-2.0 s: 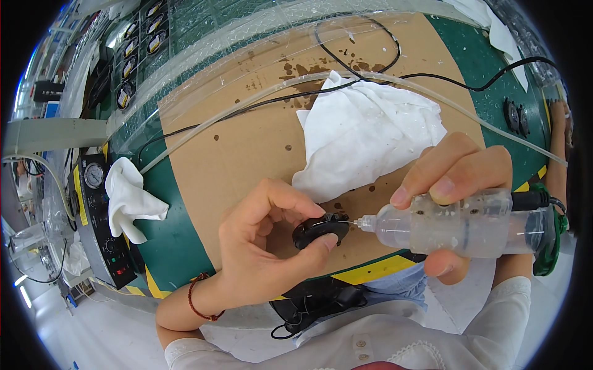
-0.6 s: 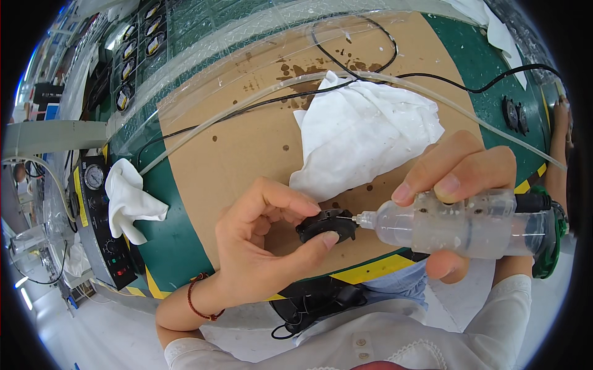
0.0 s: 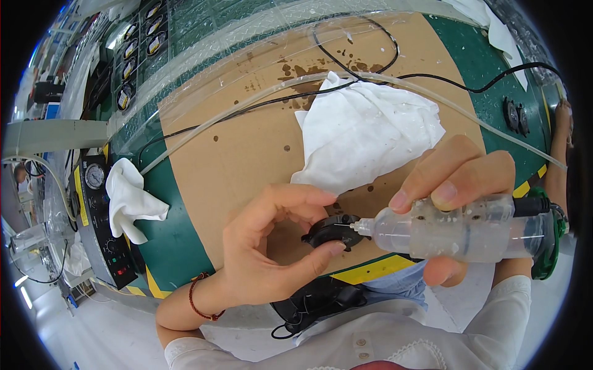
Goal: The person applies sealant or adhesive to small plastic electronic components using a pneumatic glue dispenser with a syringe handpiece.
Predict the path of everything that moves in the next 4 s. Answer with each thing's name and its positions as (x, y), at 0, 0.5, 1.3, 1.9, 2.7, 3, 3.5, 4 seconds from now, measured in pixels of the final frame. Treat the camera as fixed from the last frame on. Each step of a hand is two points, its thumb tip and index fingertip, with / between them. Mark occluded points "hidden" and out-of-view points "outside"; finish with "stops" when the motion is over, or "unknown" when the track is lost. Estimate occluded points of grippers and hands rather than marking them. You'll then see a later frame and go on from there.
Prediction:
clear glue dispenser syringe: (459, 229) (443, 232) (446, 229) (450, 225) (452, 222) stops
left hand: (333, 248)/(324, 200) (333, 248)/(340, 214) (336, 247)/(336, 216) (335, 247)/(333, 215) (333, 246)/(327, 216) (333, 248)/(325, 216) stops
right hand: (416, 304)/(450, 200) (399, 298)/(428, 204) (405, 301)/(435, 204) (409, 301)/(436, 195) (413, 295)/(441, 183) (411, 296)/(441, 183) (412, 292)/(443, 180) (410, 293)/(445, 179)

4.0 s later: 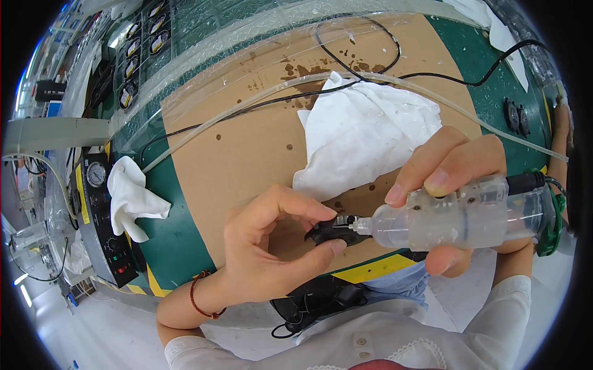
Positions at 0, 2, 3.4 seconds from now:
left hand: (335, 245)/(325, 214) (331, 246)/(320, 214) (332, 243)/(341, 208)

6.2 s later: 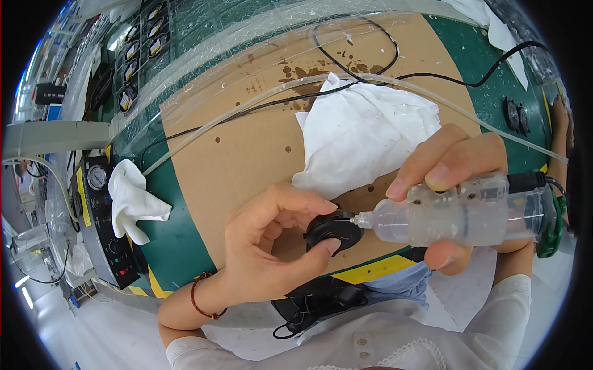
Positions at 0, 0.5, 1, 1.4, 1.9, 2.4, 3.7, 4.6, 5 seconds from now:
right hand: (416, 286)/(449, 172) (412, 283)/(441, 171) (410, 283)/(441, 174) (410, 283)/(436, 176) (414, 288)/(440, 177) (415, 290)/(441, 177) (415, 297)/(441, 187) (411, 286)/(441, 181) (412, 286)/(443, 180)

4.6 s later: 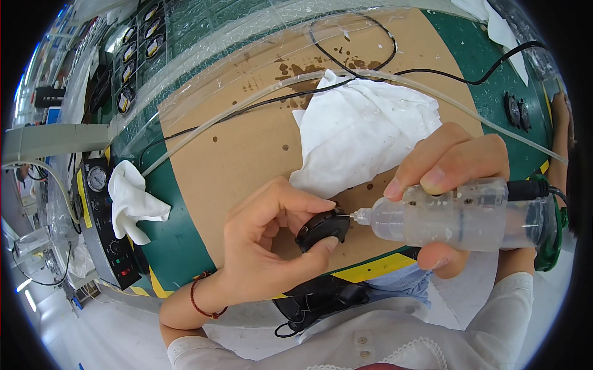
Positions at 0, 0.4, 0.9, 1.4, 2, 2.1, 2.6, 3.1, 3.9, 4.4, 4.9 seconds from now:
clear glue dispenser syringe: (456, 216) (456, 217) (460, 217) (460, 220) (459, 221) (459, 221) (458, 224) (487, 115) (387, 82) (383, 77) (419, 79)
round black plastic casing: (323, 230) (323, 229) (326, 229) (328, 230) (330, 231) (330, 231) (333, 232) (314, 222) (527, 94) (497, 80) (497, 80)
left hand: (328, 243)/(327, 208) (327, 243)/(326, 207) (329, 243)/(325, 208) (330, 245)/(326, 209) (330, 247)/(322, 210) (331, 247)/(322, 209) (334, 249)/(322, 201) (315, 240)/(295, 192) (538, 91)/(524, 76) (516, 61)/(495, 40) unknown
right hand: (411, 287)/(443, 179) (412, 287)/(445, 178) (419, 289)/(448, 178) (420, 299)/(450, 179) (415, 304)/(445, 192) (414, 304)/(443, 192) (414, 299)/(446, 188) (452, 144)/(437, 86) (387, 149)/(363, 129) (381, 128)/(348, 91) (409, 149)/(390, 115)

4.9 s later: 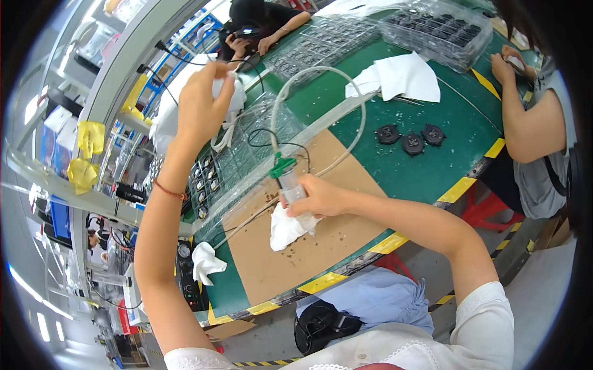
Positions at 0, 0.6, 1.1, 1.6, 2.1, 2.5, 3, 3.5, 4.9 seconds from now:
clear glue dispenser syringe: (292, 189) (310, 174) (313, 177) (310, 178) (312, 184) (294, 214) (288, 227) stops
round black plastic casing: hidden (214, 183) (216, 178) (252, 249) (284, 263) (293, 262) stops
left hand: (233, 80)/(229, 72) (215, 184)/(207, 185) (220, 184)/(210, 182) (242, 235)/(256, 236) (288, 267)/(295, 248) (295, 270)/(293, 249) (299, 275)/(299, 258) (298, 274)/(300, 257) (296, 270)/(297, 253)
right hand: (290, 216)/(288, 207) (299, 198)/(298, 187) (301, 197)/(302, 186) (297, 194)/(299, 179) (298, 197)/(302, 180) (287, 221)/(293, 198) (283, 247)/(287, 219) (288, 254)/(287, 221) (289, 251)/(287, 219)

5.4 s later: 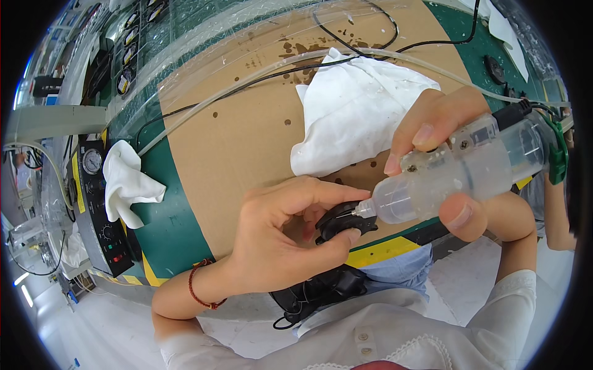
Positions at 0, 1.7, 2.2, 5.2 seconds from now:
clear glue dispenser syringe: (457, 172) (457, 171) (455, 169) (465, 161)
left hand: (350, 232)/(361, 196) (347, 236)/(346, 200) (350, 235)/(346, 196) (348, 230)/(341, 190)
right hand: (440, 234)/(432, 130) (446, 236)/(437, 127) (444, 230)/(434, 122) (455, 215)/(445, 114)

